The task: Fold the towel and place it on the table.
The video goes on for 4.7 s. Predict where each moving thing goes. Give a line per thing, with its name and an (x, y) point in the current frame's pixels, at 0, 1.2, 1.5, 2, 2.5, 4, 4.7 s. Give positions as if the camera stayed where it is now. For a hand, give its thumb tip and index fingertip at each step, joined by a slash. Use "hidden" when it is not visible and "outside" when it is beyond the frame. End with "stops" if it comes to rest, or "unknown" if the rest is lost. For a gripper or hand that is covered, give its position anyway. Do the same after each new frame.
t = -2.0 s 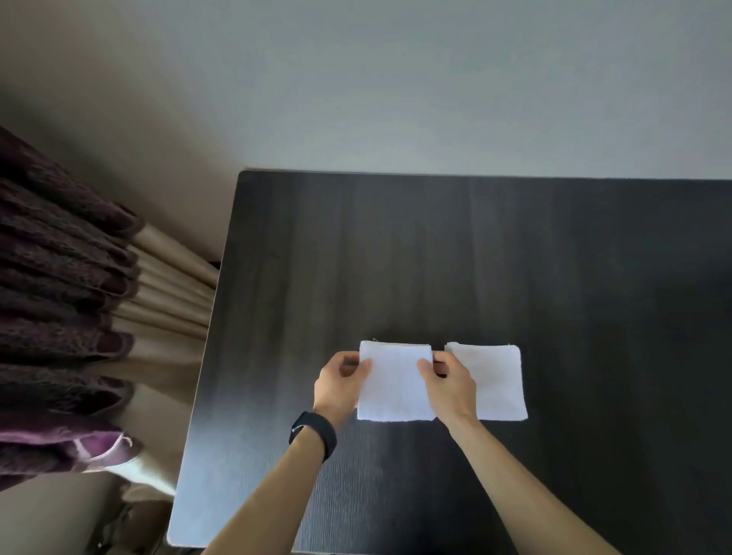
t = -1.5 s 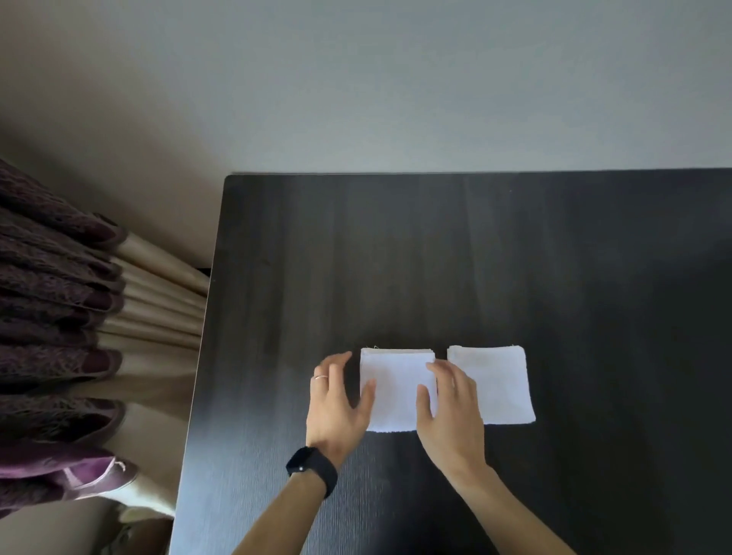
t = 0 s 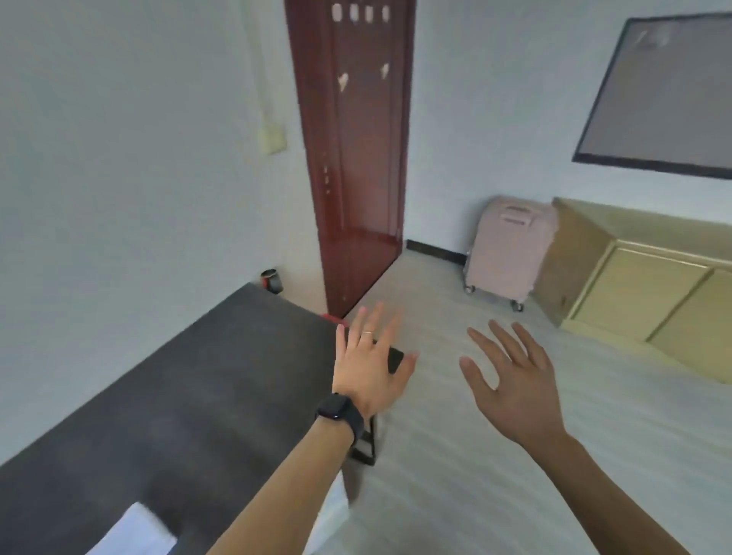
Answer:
left hand: (414, 350)/(399, 308) outside outside outside outside outside outside
right hand: (467, 361)/(471, 336) outside outside outside outside outside outside

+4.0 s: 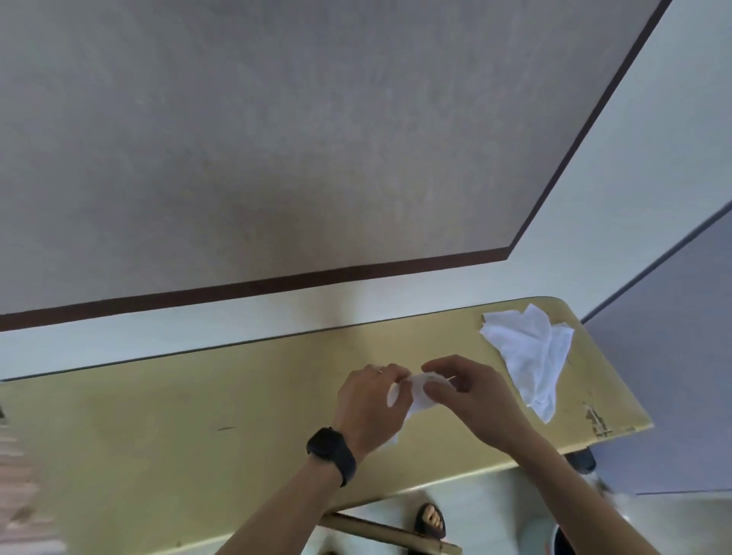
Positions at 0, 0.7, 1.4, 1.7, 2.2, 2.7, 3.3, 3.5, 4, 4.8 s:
small white towel: (417, 392) (347, 423) (309, 350) (318, 435) (325, 499) (329, 511) (324, 428) (321, 417) (325, 419) (328, 423)
left hand: (408, 380)/(411, 374) (267, 427)/(269, 432) (216, 371)/(228, 355) (229, 523)/(256, 492) (262, 482)/(265, 478) (270, 483)/(276, 474) (268, 409)/(269, 404) (268, 401)/(269, 391) (270, 410)/(275, 407) (269, 394)/(272, 393)
right hand: (432, 387)/(425, 372) (397, 397)/(386, 393) (373, 356)/(372, 347) (386, 477)/(380, 468) (377, 468)/(374, 465) (382, 489)/(382, 489) (376, 400)/(372, 396) (370, 397)/(368, 392) (374, 403)/(371, 402) (365, 383)/(364, 379)

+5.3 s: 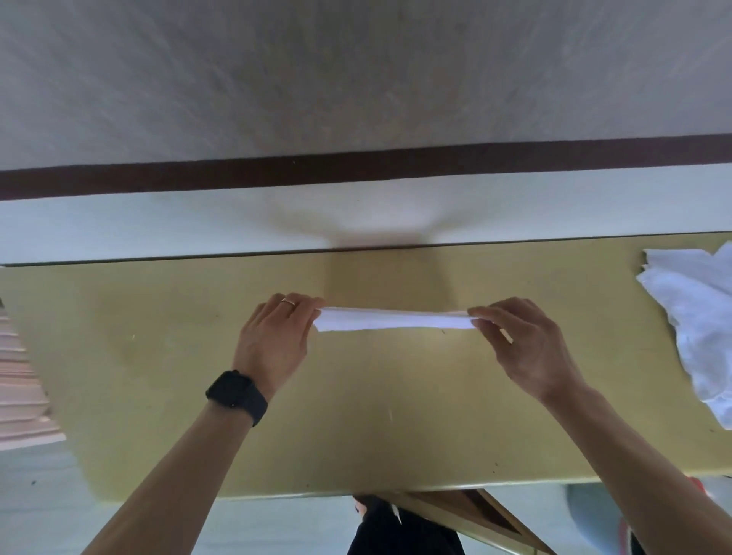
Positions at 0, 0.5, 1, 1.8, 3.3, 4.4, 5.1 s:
small white towel: (392, 319) (400, 421) (403, 379) (407, 381) (400, 373) (412, 384) (293, 502)
left hand: (307, 309)/(316, 303) (312, 394)/(325, 391) (343, 357)/(337, 326) (384, 371)/(401, 342) (367, 342)/(363, 342) (425, 340)/(412, 336) (141, 510)/(151, 443)
right hand: (482, 319)/(475, 312) (488, 402)/(483, 393) (461, 367)/(472, 342) (423, 471)/(436, 433) (425, 337)/(430, 343) (429, 394)/(446, 400) (416, 449)/(412, 444)

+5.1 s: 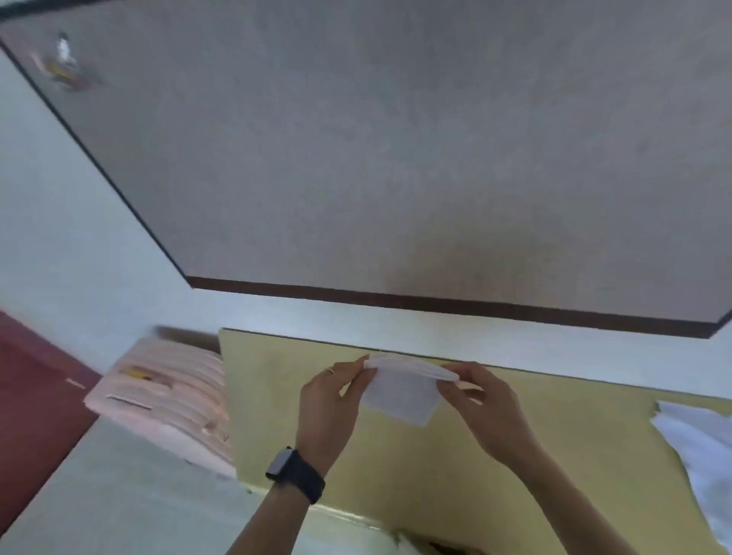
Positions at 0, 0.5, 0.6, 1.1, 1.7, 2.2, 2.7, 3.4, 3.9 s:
small white towel: (404, 387) outside hidden hidden hidden hidden hidden hidden hidden
right hand: (442, 385)/(440, 378) outside unknown

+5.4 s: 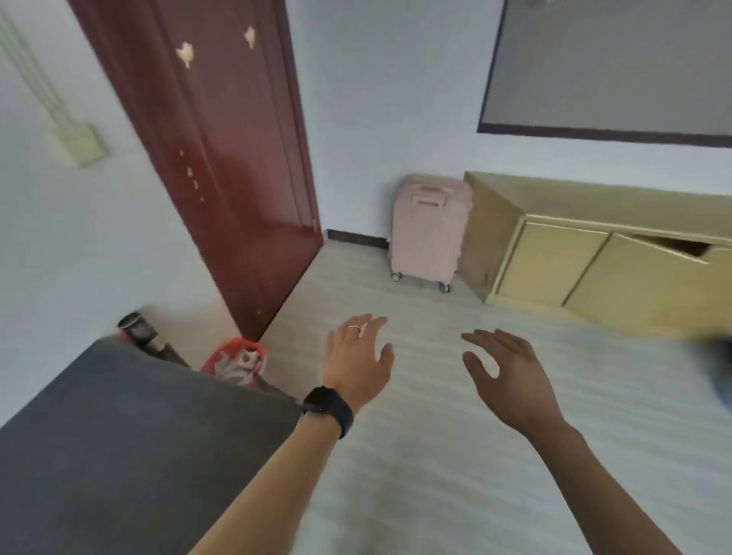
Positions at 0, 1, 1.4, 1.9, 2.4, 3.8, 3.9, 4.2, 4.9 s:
small white towel: hidden outside outside outside outside (670, 192) (660, 192) (650, 170) (634, 222)
left hand: (387, 343)/(383, 316) outside outside outside (704, 215)/(696, 207) (667, 157)/(658, 165) (653, 157)/(647, 164) (642, 136)/(639, 139) (619, 218)/(623, 212)
right hand: (467, 356)/(465, 338) outside outside outside outside (718, 167)/(712, 164) (717, 171)/(708, 166) (708, 145)/(702, 145) (685, 221)/(678, 223)

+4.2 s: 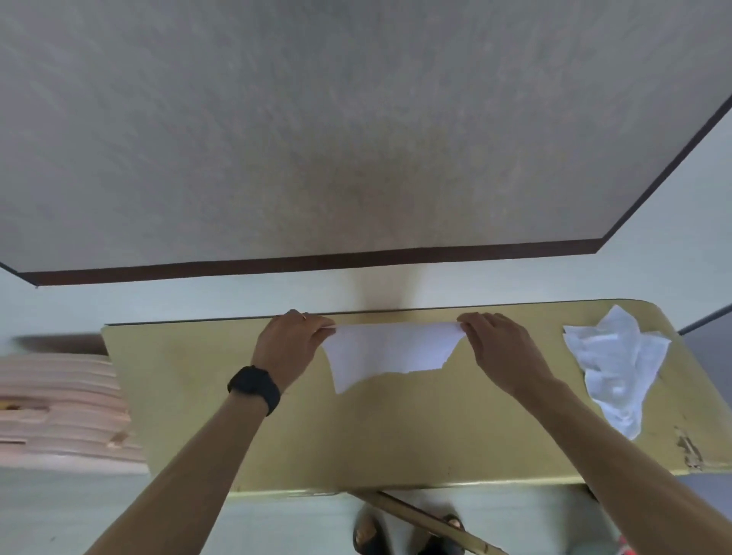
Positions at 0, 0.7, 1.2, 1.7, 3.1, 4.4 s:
small white towel: (391, 349) (387, 448) (384, 445) (388, 447) (390, 433) (384, 425)
left hand: (328, 323)/(330, 320) (323, 524)/(332, 503) (332, 413)/(333, 410) (336, 405)/(337, 405) (347, 436)/(347, 427) (364, 467)/(372, 462)
right hand: (471, 329)/(464, 321) (455, 498)/(446, 492) (433, 414)/(432, 413) (438, 410)/(433, 410) (419, 433)/(424, 427) (407, 470)/(399, 465)

